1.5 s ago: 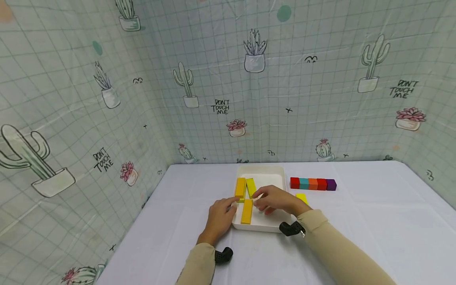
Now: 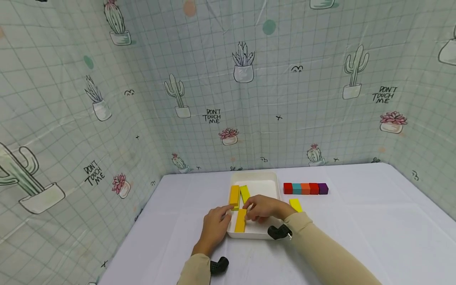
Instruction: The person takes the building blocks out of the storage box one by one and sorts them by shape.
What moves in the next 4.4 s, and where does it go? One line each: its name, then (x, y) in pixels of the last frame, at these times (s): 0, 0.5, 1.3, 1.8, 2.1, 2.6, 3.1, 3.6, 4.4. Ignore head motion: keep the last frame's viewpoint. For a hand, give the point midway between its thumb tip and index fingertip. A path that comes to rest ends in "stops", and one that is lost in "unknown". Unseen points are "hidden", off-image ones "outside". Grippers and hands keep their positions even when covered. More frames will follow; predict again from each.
orange-yellow rectangular block: (241, 221) (239, 220) (243, 218) (245, 211) (248, 205) (254, 202) (261, 198) (270, 200) (284, 198)
right hand: (246, 213) (243, 212) (245, 209) (249, 202) (250, 197) (256, 191) (263, 188) (271, 189) (286, 187)

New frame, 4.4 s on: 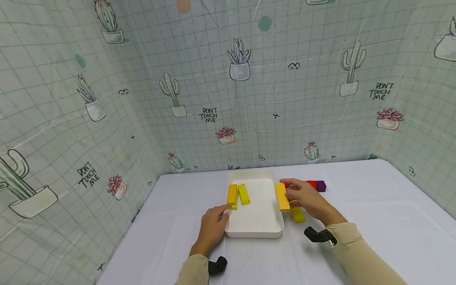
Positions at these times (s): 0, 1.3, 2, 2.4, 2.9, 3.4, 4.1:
orange-yellow rectangular block: (282, 196) (306, 195) (307, 202) (307, 205) (306, 206) stops
right hand: (284, 186) (305, 186) (307, 193) (308, 196) (307, 197) stops

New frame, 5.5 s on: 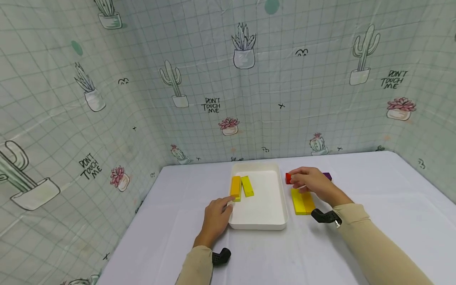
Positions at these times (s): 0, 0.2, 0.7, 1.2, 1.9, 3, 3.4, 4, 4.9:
bright yellow rectangular block: (247, 186) (247, 186) (247, 186) (247, 186) (247, 187) (258, 180) (266, 182) (280, 183) (308, 185)
right hand: (291, 175) (279, 173) (256, 176) (248, 179) (247, 182) (259, 174) (267, 174) (281, 174) (308, 176)

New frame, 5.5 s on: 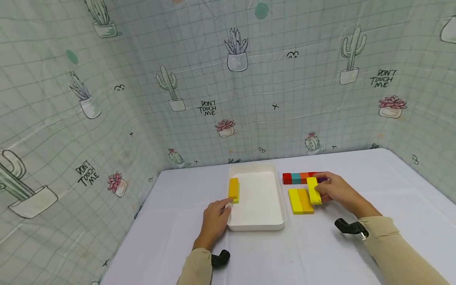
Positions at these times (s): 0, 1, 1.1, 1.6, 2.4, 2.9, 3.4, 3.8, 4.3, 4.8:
right hand: (315, 181) (314, 188) (314, 189) (314, 190) (316, 187) (305, 181) (283, 177) (267, 175) (249, 180) (242, 183)

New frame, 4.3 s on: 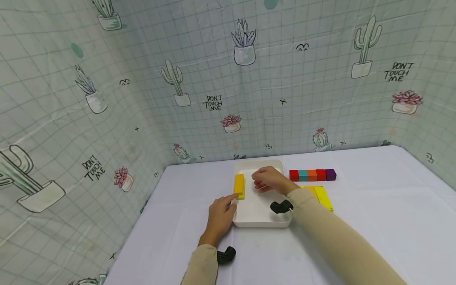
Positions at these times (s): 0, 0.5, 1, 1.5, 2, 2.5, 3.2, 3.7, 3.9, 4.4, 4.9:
orange-yellow rectangular block: (239, 184) (239, 184) (239, 184) (238, 184) (237, 184) (238, 183) (250, 177) (256, 174) (261, 175) (273, 176) (288, 176)
right hand: (255, 177) (248, 179) (244, 180) (242, 183) (242, 180) (243, 178) (254, 172) (260, 169) (265, 169) (277, 170) (292, 169)

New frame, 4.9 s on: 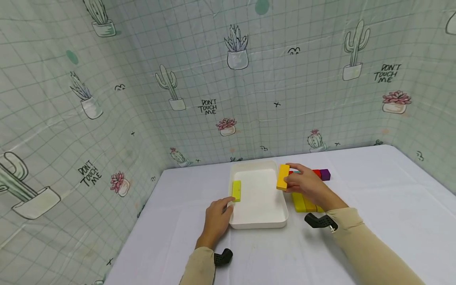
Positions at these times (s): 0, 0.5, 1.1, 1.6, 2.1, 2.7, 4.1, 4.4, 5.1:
orange-yellow rectangular block: (283, 177) (295, 178) (310, 181) (320, 186) (327, 191) (328, 195) stops
right hand: (287, 170) (299, 171) (312, 173) (321, 177) (328, 182) (326, 186) (323, 179) (303, 173) (262, 175)

